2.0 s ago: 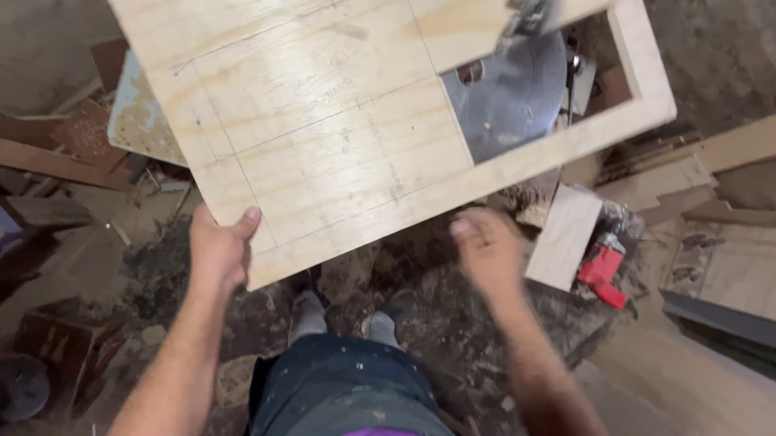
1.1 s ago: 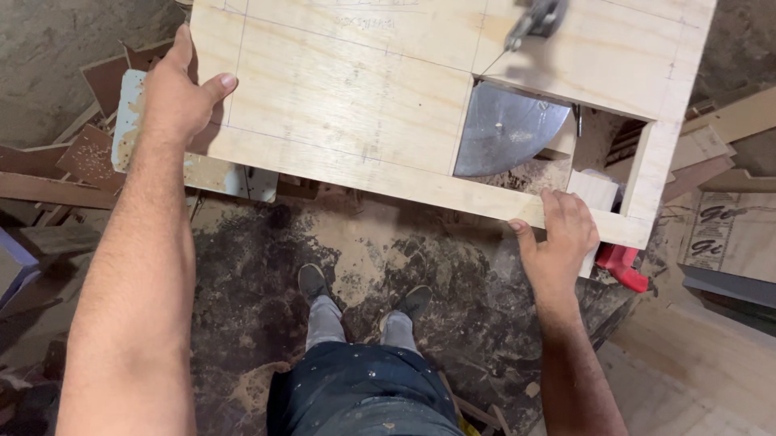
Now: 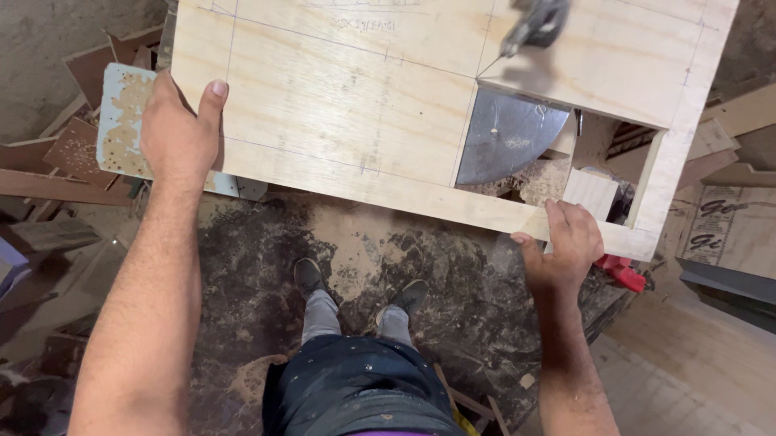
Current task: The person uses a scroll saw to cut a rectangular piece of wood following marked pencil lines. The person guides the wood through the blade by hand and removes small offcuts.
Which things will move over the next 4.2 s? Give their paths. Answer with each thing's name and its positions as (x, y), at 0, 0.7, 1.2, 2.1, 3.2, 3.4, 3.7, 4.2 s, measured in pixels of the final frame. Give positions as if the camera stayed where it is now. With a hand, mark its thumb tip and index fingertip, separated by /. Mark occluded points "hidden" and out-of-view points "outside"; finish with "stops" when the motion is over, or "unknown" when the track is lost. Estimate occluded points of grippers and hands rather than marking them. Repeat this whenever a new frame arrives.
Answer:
plywood panel with pencil lines and rectangular cutout: (406, 79) (416, 81) (415, 84) (417, 84) (421, 77) (421, 76) stops
left hand: (221, 87)/(185, 84) (224, 68)/(183, 56) (221, 70)/(182, 59) (221, 61)/(178, 50) (220, 56)/(181, 52) stops
right hand: (512, 233)/(551, 205) (506, 233)/(550, 203) (510, 230)/(551, 200) (510, 228)/(551, 198) (513, 223)/(554, 193) (515, 221)/(556, 191) (515, 220)/(556, 189) (519, 215)/(558, 183)

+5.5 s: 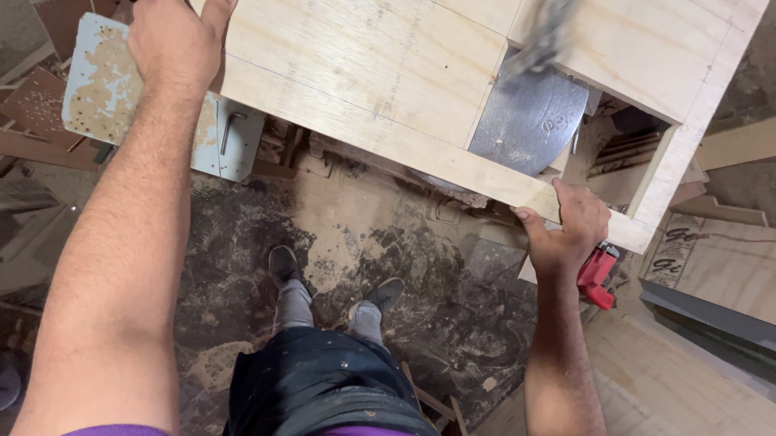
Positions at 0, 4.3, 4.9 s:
plywood panel with pencil lines and rectangular cutout: (436, 51) (444, 46) (448, 38)
right hand: (515, 208)/(554, 184) (519, 182)/(561, 160) (523, 174)/(565, 153)

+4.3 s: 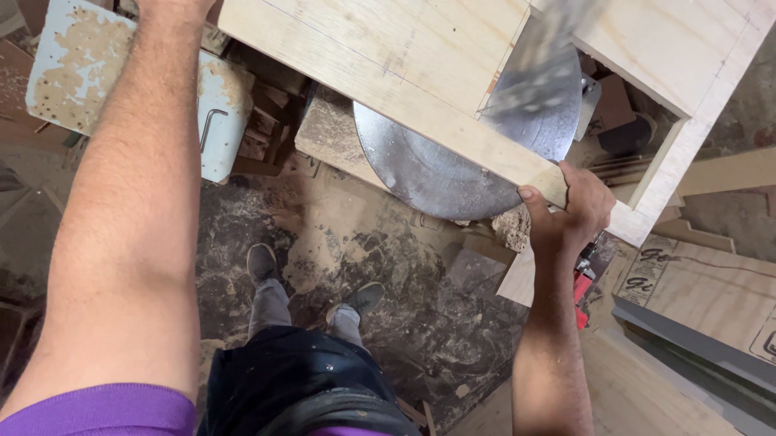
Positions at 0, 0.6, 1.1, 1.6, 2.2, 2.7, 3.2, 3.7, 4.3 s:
plywood panel with pencil lines and rectangular cutout: (449, 39) (454, 30) (426, 34) (401, 29) (350, 26) (312, 14) (280, 41) (281, 90) (273, 92)
right hand: (517, 187)/(561, 167) (521, 179)/(566, 160) (522, 186)/(565, 167) (510, 194)/(554, 174) (496, 151)/(563, 144) (505, 135)/(566, 119) (520, 126)/(540, 103) (512, 115)/(540, 76) (463, 188)/(497, 158)

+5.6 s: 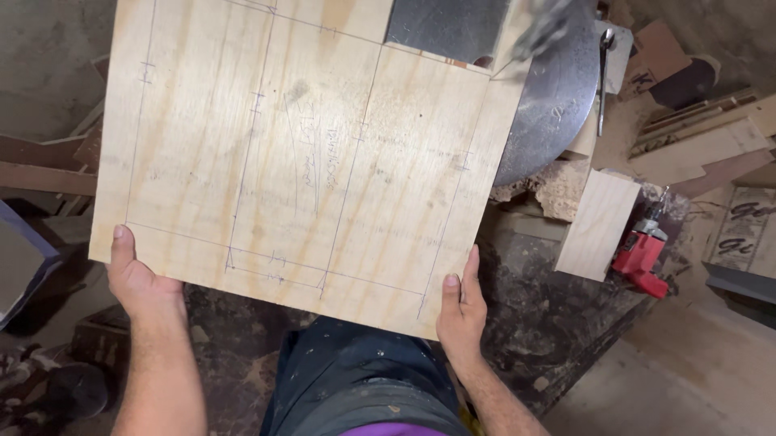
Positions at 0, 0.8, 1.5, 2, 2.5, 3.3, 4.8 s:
left hand: (121, 229)/(125, 207) (122, 216)/(122, 194) (124, 222)/(130, 200) (126, 219)/(133, 198) (122, 216)/(129, 196) (129, 214)/(135, 193) (131, 204)/(139, 184)
right hand: (451, 277)/(472, 249) (460, 268)/(481, 240) (464, 266)/(485, 238) (466, 264)/(487, 237) (466, 261)/(489, 234) (471, 256)/(492, 230) (478, 245)/(500, 216)

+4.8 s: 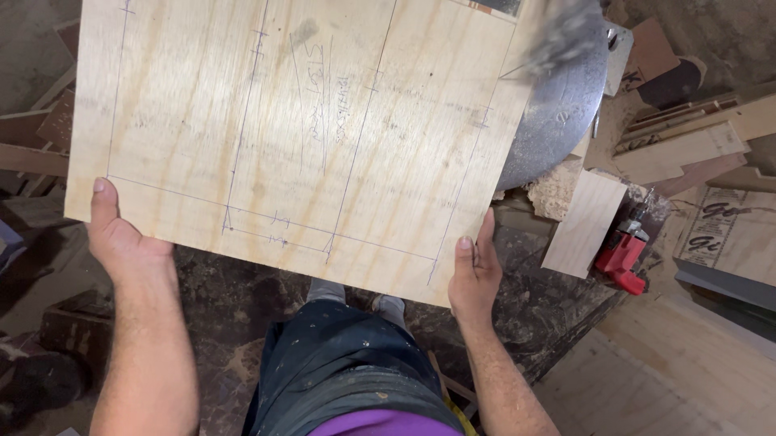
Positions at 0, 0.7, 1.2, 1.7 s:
left hand: (99, 183)/(109, 163) (101, 175)/(111, 156) (106, 170)/(114, 148) (110, 165)/(114, 141)
right hand: (465, 240)/(488, 213) (468, 233)/(491, 207) (472, 229)/(495, 202) (477, 222)/(498, 192)

